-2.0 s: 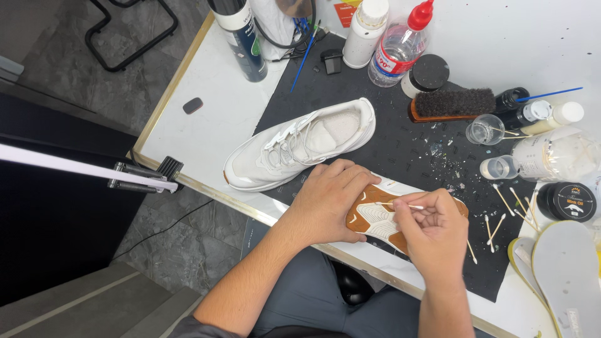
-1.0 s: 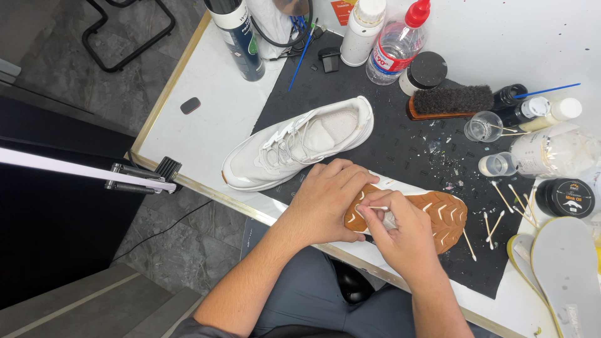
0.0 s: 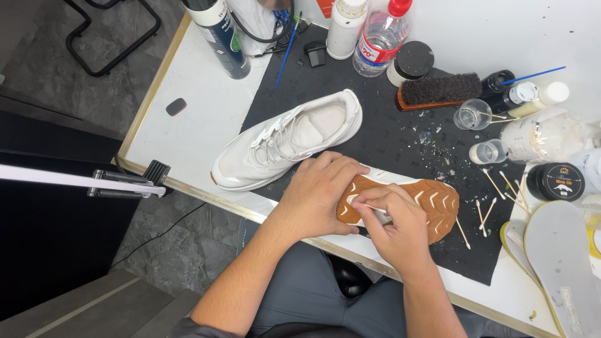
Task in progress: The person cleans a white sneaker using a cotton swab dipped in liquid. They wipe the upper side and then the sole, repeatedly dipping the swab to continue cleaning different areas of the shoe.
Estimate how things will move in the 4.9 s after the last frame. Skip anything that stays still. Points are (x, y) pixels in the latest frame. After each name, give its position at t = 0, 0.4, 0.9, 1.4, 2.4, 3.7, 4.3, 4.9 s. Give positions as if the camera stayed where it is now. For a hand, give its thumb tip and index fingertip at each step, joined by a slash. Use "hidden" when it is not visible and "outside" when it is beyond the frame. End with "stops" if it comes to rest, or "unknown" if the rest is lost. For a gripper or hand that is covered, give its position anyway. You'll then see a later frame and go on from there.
cotton swab: (370, 207) (424, 232) (485, 190) (482, 108) (423, 220) (415, 209) (408, 204) (405, 222)
right hand: (358, 207)/(366, 207) (412, 229)/(417, 227) (477, 187)/(472, 183) (474, 105)/(477, 108) (419, 221)/(421, 211) (410, 208)/(417, 211) (401, 205)/(408, 206) (399, 224)/(404, 222)

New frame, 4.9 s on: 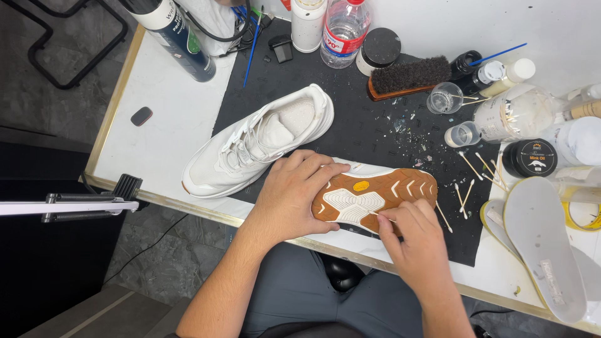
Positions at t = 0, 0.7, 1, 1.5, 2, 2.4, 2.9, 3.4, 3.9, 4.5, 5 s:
cotton swab: (384, 217) (383, 219) (392, 213) (396, 210) (392, 211) (398, 211) (399, 201) (384, 201) (369, 201) (401, 218) (426, 231)
right hand: (378, 220)/(382, 218) (382, 220)/(388, 221) (389, 216)/(396, 216) (388, 216)/(398, 216) (388, 215)/(397, 215) (391, 211)/(398, 217) (388, 200)/(393, 203) (373, 199)/(381, 203) (358, 202)/(366, 203) (352, 212)/(356, 209) (424, 233)/(425, 220)

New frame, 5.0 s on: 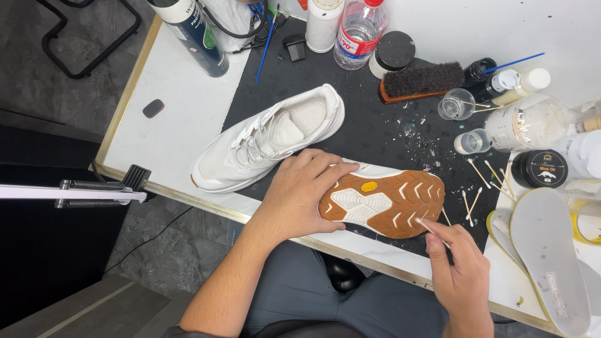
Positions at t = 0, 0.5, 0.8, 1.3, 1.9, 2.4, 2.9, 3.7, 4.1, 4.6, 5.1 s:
cotton swab: (433, 233) (446, 235) (437, 239) (454, 232) (483, 130) (465, 105) (371, 191) (367, 186) (358, 186) (365, 188) (360, 185)
left hand: (339, 229)/(356, 168) (339, 230)/(356, 165) (337, 230)/(356, 169) (336, 230)/(356, 167) (339, 235)/(356, 168) (334, 237)/(348, 154) (337, 234)/(347, 156) stops
right hand: (431, 235)/(432, 222) (445, 236)/(445, 231) (433, 240)/(439, 234) (450, 233)/(461, 229) (479, 134)/(487, 126) (466, 103)/(466, 102) (371, 197)/(372, 190) (362, 190)/(364, 183) stops

